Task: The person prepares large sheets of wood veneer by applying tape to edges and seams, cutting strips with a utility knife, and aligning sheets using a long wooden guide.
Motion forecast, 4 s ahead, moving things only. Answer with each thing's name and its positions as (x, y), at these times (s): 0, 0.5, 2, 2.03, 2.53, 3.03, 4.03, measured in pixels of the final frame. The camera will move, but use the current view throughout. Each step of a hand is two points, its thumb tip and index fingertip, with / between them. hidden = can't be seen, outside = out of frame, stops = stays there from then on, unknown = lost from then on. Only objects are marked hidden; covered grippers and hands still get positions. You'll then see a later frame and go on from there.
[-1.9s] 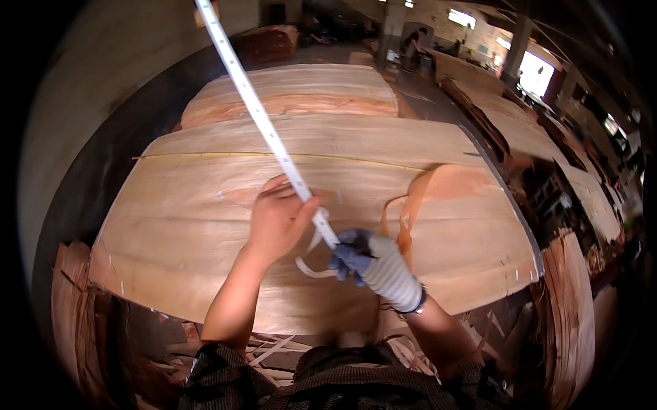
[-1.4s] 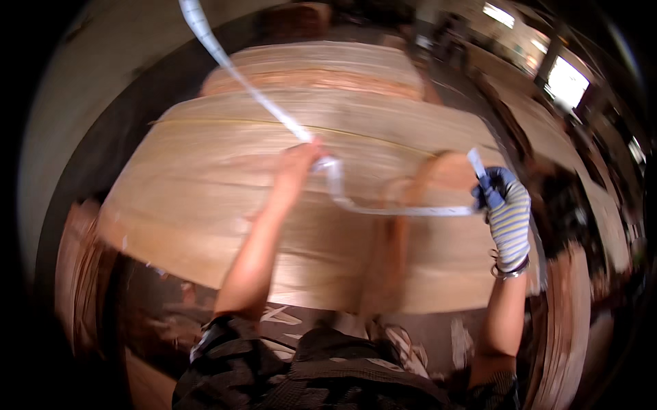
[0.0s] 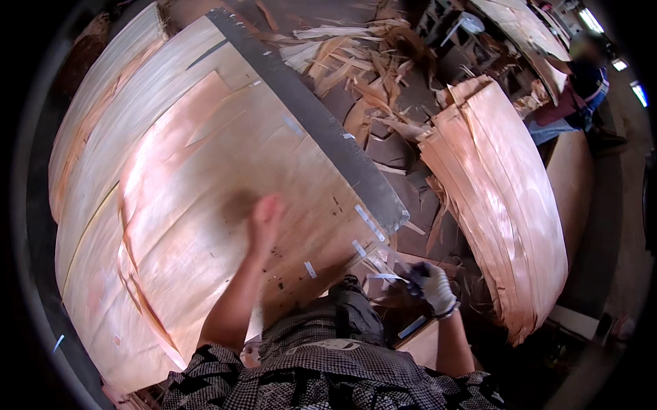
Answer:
large pale veneer sheet: (195, 205) (198, 205) (171, 207) (172, 204) (178, 200) (193, 192) (193, 192)
long reddish veneer strip: (144, 169) (144, 169) (175, 228) (174, 227) (186, 234) (144, 209) (124, 213)
long wooden guide stick: (87, 225) (87, 225) (87, 225) (87, 225) (87, 225) (195, 215) (107, 212)
black utility knife: (413, 279) (462, 266) (389, 356) (389, 356) (375, 322) (351, 228) (314, 193)
white paper tape strip: (385, 276) (447, 253) (363, 351) (362, 352) (347, 326) (328, 205) (277, 148)
left hand: (279, 206)/(277, 198) (182, 289)/(165, 285) (161, 342)/(145, 334) (162, 343)/(146, 334) (153, 287)/(139, 274) (161, 204)/(163, 190) (266, 124)/(269, 128)
right hand: (412, 272)/(410, 272) (456, 259)/(458, 258) (387, 347)/(388, 347) (387, 347)/(387, 346) (367, 320)/(366, 313) (336, 221)/(335, 219) (301, 185)/(303, 188)

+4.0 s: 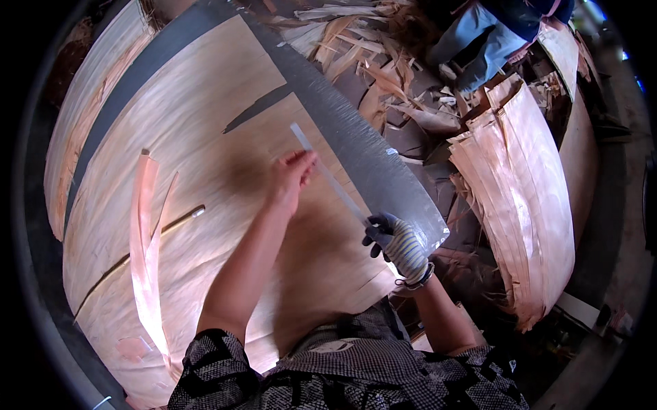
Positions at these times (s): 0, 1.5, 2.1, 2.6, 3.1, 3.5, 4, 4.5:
long reddish veneer strip: (146, 256) (146, 256) (146, 256) (146, 256) (146, 256) (155, 268) (146, 198) (204, 248)
black utility knife: (382, 234) (393, 271) (400, 173) (263, 48) (290, 67) (376, 158) (268, 124) (280, 206)
white paper tape strip: (331, 179) (336, 184) (363, 202) stops
left hand: (314, 153)/(317, 156) (373, 278)/(387, 261) (358, 179)/(356, 147) (253, 85)/(236, 70) (261, 66)/(262, 52) (165, 242)/(144, 238) (125, 236)/(121, 219) (214, 317)/(199, 306)
right hand: (369, 227)/(367, 226) (389, 269)/(391, 272) (392, 172)/(391, 173) (258, 40)/(261, 39) (294, 71)/(298, 65) (352, 144)/(358, 145) (236, 117)/(236, 108) (272, 212)/(270, 207)

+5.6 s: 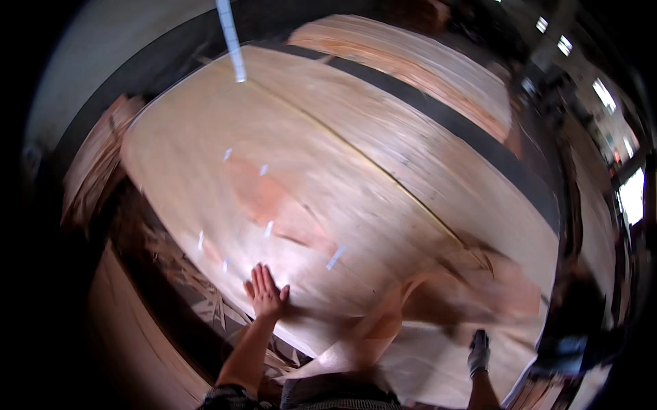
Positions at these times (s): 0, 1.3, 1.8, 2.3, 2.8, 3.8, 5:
long reddish veneer strip: (431, 292) (431, 292) (431, 292) (431, 292) (429, 277) (465, 278) (465, 280)
black utility knife: (479, 340) (447, 384) (483, 398) (482, 390) (520, 337) (524, 323) (530, 335)
right hand: (482, 334)/(477, 337) (446, 386)/(448, 376) (481, 400)/(484, 392) (481, 392)/(483, 384) (513, 337)/(520, 332) (517, 322)/(523, 316) (529, 324)/(530, 321)

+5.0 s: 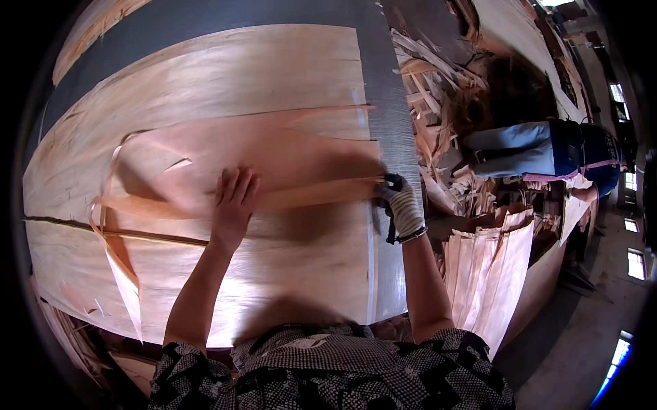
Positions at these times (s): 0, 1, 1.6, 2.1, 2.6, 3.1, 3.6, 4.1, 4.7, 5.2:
long reddish veneer strip: (241, 164) (230, 170) (191, 185) (218, 174) (195, 179) (201, 180) (164, 190) (85, 214) (95, 242) (88, 246)
black utility knife: (392, 205) (422, 185) (229, 162) (373, 196) (235, 162) (439, 179) (329, 181) (308, 165) (302, 190) (109, 303)
reddish oval veneer patch: hidden hidden hidden hidden hidden hidden (291, 152) (291, 158) (305, 179) (304, 168)
left hand: (250, 205)/(257, 178) (239, 204)/(235, 178) (208, 179)/(204, 153) (285, 185)/(284, 167) (288, 191)/(287, 172) (289, 188)/(287, 171) (167, 215)/(165, 183) (73, 226)/(77, 233) (63, 269)/(62, 268) unknown
right hand: (376, 187)/(384, 177) (414, 170)/(409, 170) (247, 176)/(249, 171) (389, 203)/(388, 197) (259, 162)/(257, 156) (435, 177)/(441, 174) (326, 181)/(329, 176) (320, 170)/(325, 165) (289, 188)/(285, 183) (107, 306)/(106, 297)

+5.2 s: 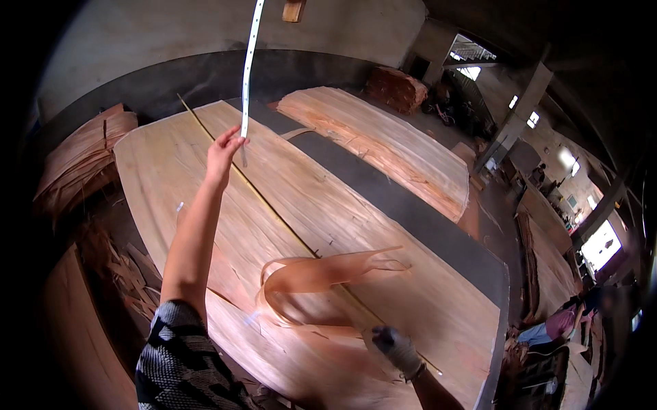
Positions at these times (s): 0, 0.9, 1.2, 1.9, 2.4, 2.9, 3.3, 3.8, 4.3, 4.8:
black utility knife: (384, 338) (300, 190) (408, 224) (461, 392) (451, 348) (452, 359) (478, 385) (492, 391) (481, 398) (473, 386)
white paper tape strip: (245, 113) (270, 183) (390, 261) (450, 363) (421, 373) (452, 350) (451, 378) (481, 383) (479, 381) (472, 374)
left hand: (236, 139)/(232, 129) (278, 156)/(285, 165) (296, 178)/(303, 167) (397, 316)/(403, 312) (424, 329)/(433, 319) (440, 350)/(447, 345) (463, 351)/(460, 349) (479, 367)/(479, 366) (489, 360)/(488, 360) (483, 345)/(482, 343)
right hand: (376, 338)/(376, 333) (274, 193)/(274, 195) (393, 227)/(387, 221) (459, 391)/(452, 389) (449, 348)/(445, 349) (450, 357)/(450, 358) (479, 376)/(477, 377) (491, 385)/(489, 384) (483, 390)/(479, 389) (473, 381)/(470, 385)

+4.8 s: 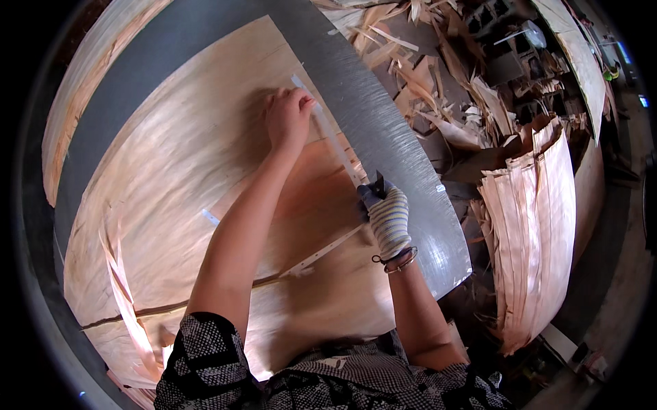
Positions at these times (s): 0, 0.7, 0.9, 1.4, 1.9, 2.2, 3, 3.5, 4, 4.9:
long wooden guide stick: (174, 307) (174, 307) (174, 307) (174, 307) (212, 333) (216, 330) (202, 319) (174, 296) stops
black utility knife: (374, 195) (374, 195) (418, 188) (434, 257) (422, 234) (423, 235) (517, 243) (515, 187) (383, 45) (321, 74)
white paper tape strip: (349, 172) (351, 225) (369, 228) (397, 245) (389, 249) (384, 255) (479, 209) (500, 165) (352, 38) (296, 61)
left hand: (313, 101)/(306, 103) (350, 207)/(361, 184) (354, 206)/(363, 184) (305, 271)/(296, 247) (287, 323)/(275, 315) (282, 332)/(266, 328) (267, 297)/(268, 294) (320, 190)/(316, 160) (286, 103)/(282, 82) (277, 38)/(270, 27)
right hand: (363, 189)/(367, 194) (365, 194)/(371, 194) (401, 190)/(404, 191) (461, 235)/(457, 221) (450, 200)/(444, 197) (446, 193)/(439, 192) (538, 224)/(539, 215) (507, 170)/(503, 161) (361, 44)/(356, 43) (301, 82)/(310, 81)

